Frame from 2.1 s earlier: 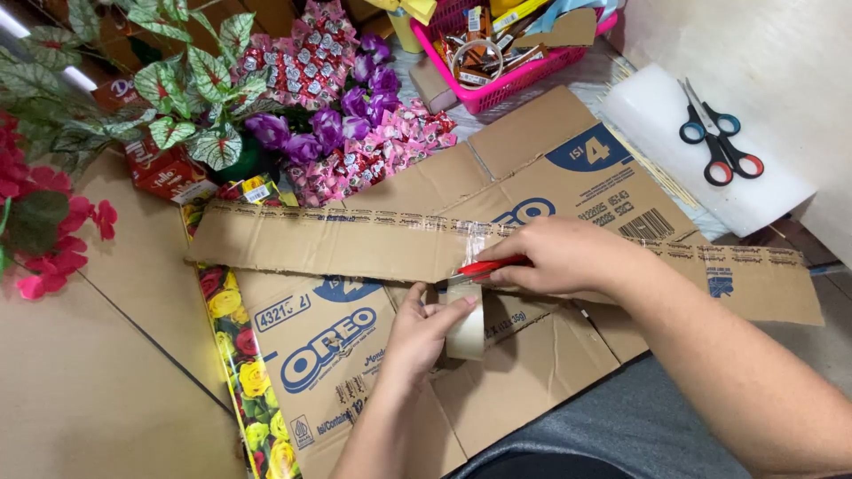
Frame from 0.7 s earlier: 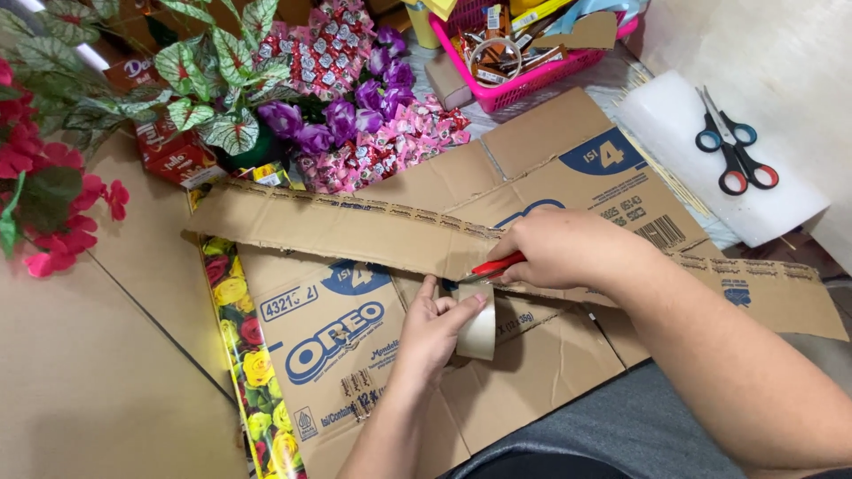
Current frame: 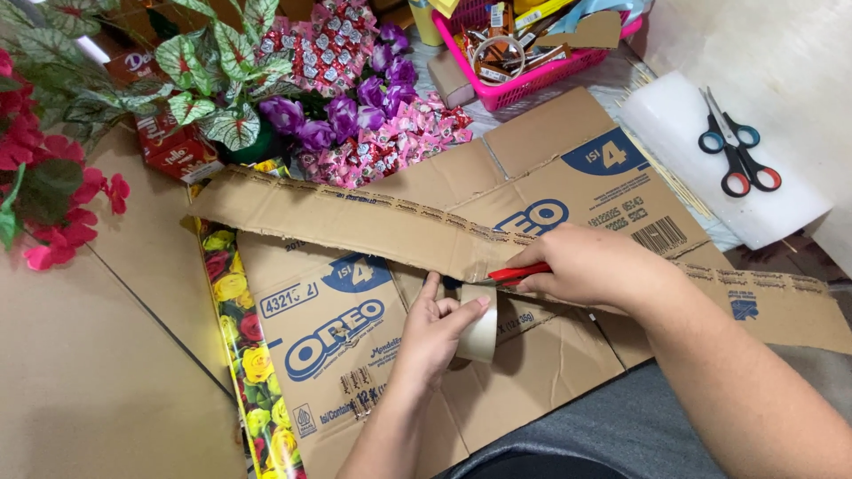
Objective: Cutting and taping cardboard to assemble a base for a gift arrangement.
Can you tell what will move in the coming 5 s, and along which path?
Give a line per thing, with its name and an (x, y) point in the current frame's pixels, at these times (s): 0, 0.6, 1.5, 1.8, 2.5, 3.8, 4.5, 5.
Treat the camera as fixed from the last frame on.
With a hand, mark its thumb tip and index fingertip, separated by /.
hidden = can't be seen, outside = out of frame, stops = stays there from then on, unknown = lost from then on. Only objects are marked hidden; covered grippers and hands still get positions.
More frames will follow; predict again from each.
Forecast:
long cardboard strip: (473, 255) (485, 254) (500, 250) (500, 250) (500, 250) (501, 253) (491, 241) (465, 207)
red utility knife: (514, 273) (534, 272) (577, 208) (551, 183) stops
roll of clear packing tape: (477, 323) (474, 323) (475, 326) (475, 328) (472, 305) (603, 140) (593, 145) (593, 145)
left hand: (488, 301)/(437, 280) (479, 301)/(433, 279) (479, 306)/(427, 271) (481, 351)/(429, 278) (484, 346)/(449, 287) (481, 281)/(486, 253) (472, 276)/(481, 260) (417, 225)/(417, 202)
right hand: (522, 291)/(509, 273) (534, 290)/(519, 272) (574, 220)/(572, 200) (555, 202)/(552, 173) (480, 312)/(469, 266) (587, 164)/(592, 152) (484, 254)/(489, 222) (545, 225)/(511, 203)

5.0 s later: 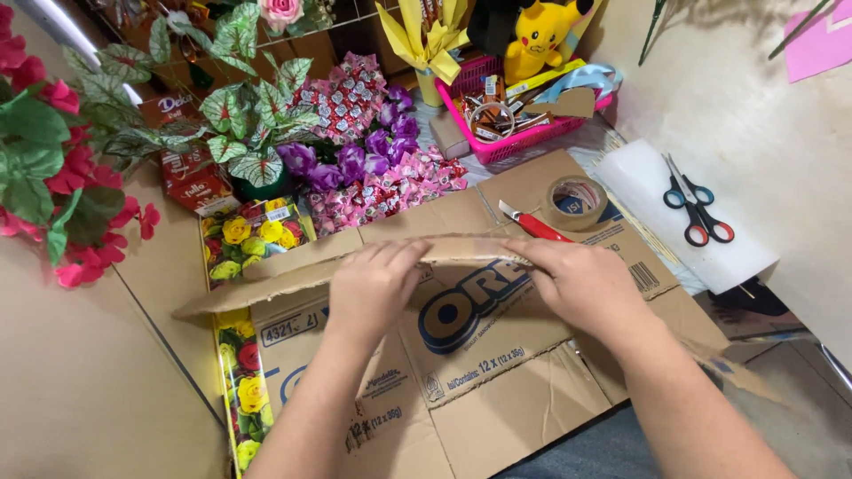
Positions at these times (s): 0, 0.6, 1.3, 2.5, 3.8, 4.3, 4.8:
long cardboard strip: (469, 249) (480, 227) (495, 251) (493, 231) (476, 181) (453, 180) (449, 177)
left hand: (423, 263)/(424, 242) (463, 248)/(460, 214) (483, 244)/(489, 243) (339, 281)/(315, 273) (357, 345)/(375, 313) (334, 463)/(361, 325) (441, 388)/(411, 371)
right hand: (539, 268)/(509, 247) (520, 228)/(508, 222) (505, 241)/(503, 239) (586, 245)/(594, 253) (562, 272)/(548, 278) (558, 348)/(532, 280) (500, 325)/(527, 289)

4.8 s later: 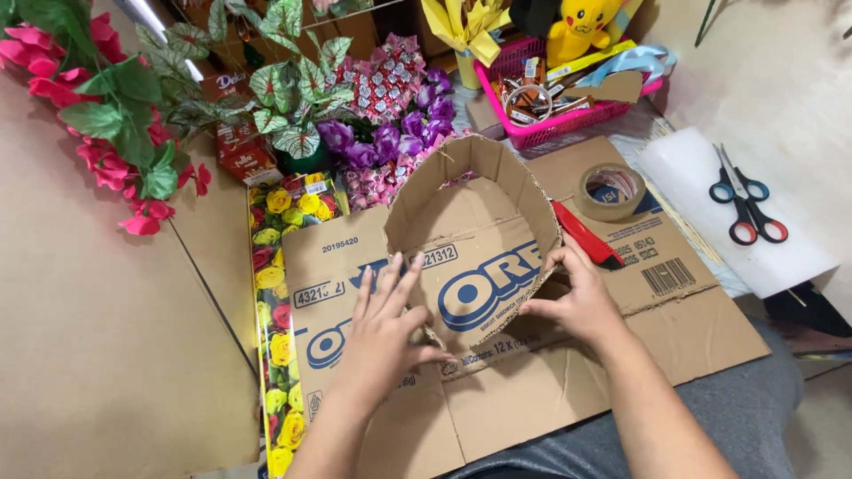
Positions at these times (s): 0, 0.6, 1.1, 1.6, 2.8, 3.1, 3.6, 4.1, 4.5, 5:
long cardboard strip: (477, 154) (459, 160) (453, 160) (452, 162) (449, 162) (450, 163) (456, 165) (447, 180) (443, 188) (441, 190)
left hand: (453, 359)/(426, 340) (484, 329)/(480, 319) (475, 325)/(478, 315) (467, 321)/(476, 309) (469, 314)/(471, 302) (469, 318)/(468, 305) (413, 329)/(402, 277) (407, 321)/(383, 278) (394, 327)/(371, 273) (403, 305)/(372, 266)
right hand: (519, 308)/(550, 274) (510, 317)/(532, 264) (490, 323)/(492, 313) (488, 317)/(486, 308) (483, 317)/(481, 305) (477, 319)/(474, 309) (497, 321)/(494, 319) (518, 327)/(511, 324) stops

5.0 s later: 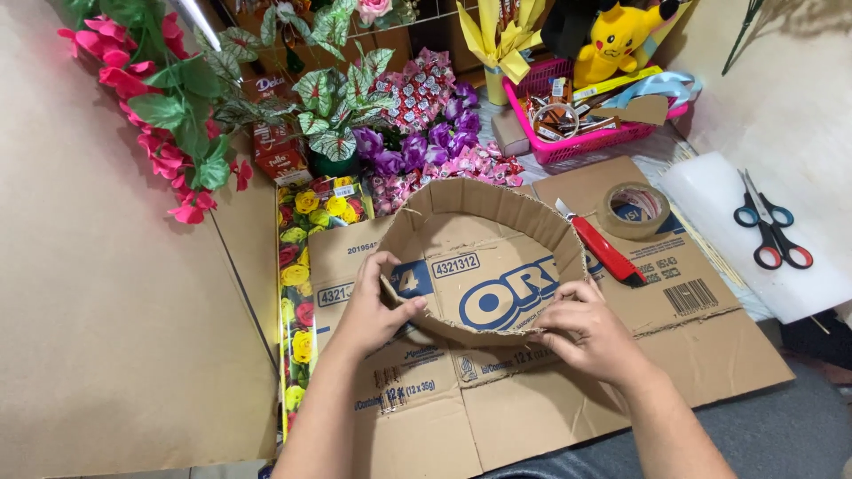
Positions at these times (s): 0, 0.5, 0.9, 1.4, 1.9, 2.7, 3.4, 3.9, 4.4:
long cardboard strip: (469, 196) (466, 191) (463, 188) (460, 184) (458, 186) (451, 190) (465, 187) stops
left hand: (428, 306)/(396, 267) (410, 286)/(389, 248) (503, 350)/(497, 332) (500, 340)/(501, 335) (497, 339)/(498, 335) (520, 342)/(513, 341) (520, 372)/(514, 365) (472, 331)/(479, 285) (491, 351)/(490, 347)
right hand: (539, 334)/(533, 329) (515, 343)/(510, 337) (511, 340)/(509, 335) (517, 343)/(518, 330) (512, 345)/(515, 337) (507, 344)/(514, 318) (534, 319)/(534, 306) (509, 362)/(505, 340) (488, 358)/(490, 352)

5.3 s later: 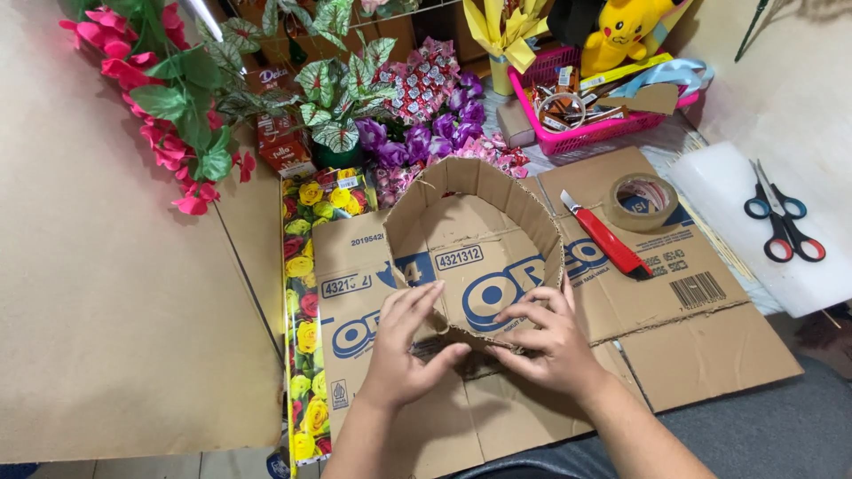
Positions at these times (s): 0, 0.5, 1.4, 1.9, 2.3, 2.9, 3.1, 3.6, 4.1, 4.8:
long cardboard strip: (469, 176) (468, 176) (469, 175) (462, 177) (463, 172) (462, 171) (460, 170) (455, 167) (457, 161) (465, 162)
left hand: (465, 347)/(444, 286) (460, 336)/(470, 318) (474, 339)/(481, 324) (474, 331)/(473, 313) (446, 334)/(437, 321) (451, 326)/(454, 328) (450, 326)/(455, 328) (463, 314)/(466, 332) (304, 474)/(308, 458) (399, 172)/(401, 174)
right hand: (488, 349)/(495, 346) (489, 351)/(492, 342) (491, 347)/(493, 340) (489, 346)/(490, 340) (488, 342)/(492, 336) (490, 342)/(490, 335) (489, 341)/(492, 337) (484, 343)/(486, 335) (491, 323)/(490, 322) (504, 325)/(502, 321)

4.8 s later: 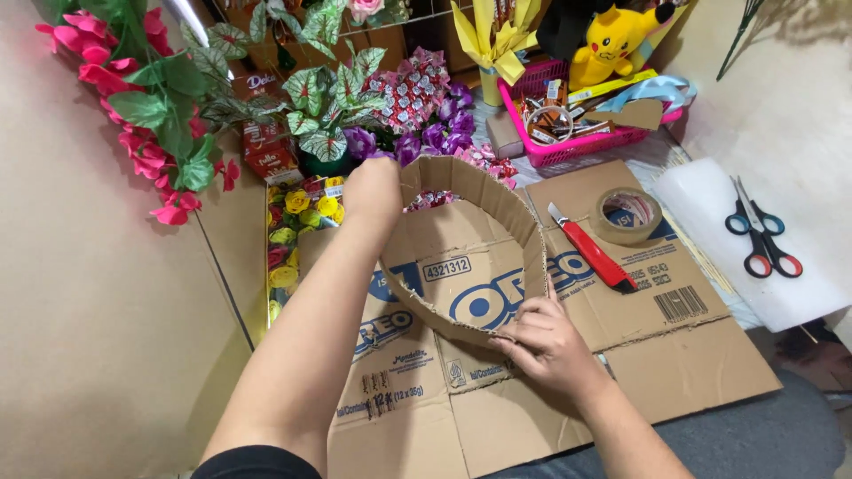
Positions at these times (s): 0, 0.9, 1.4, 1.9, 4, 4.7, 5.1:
long cardboard strip: (455, 176) (463, 177) (465, 176) (463, 176) (466, 175) (490, 180) (493, 179)
left hand: (388, 184)/(390, 185) (402, 184)/(407, 190) (414, 184)/(408, 172) (407, 186)/(409, 180) (325, 467)/(321, 432) (515, 357)/(507, 349) (523, 360)/(526, 355)
right hand: (493, 342)/(491, 337) (491, 345)/(492, 338) (490, 337)/(490, 334) (491, 339)/(489, 336) (513, 325)/(513, 324) (511, 384)/(531, 336) (533, 359)/(534, 341)

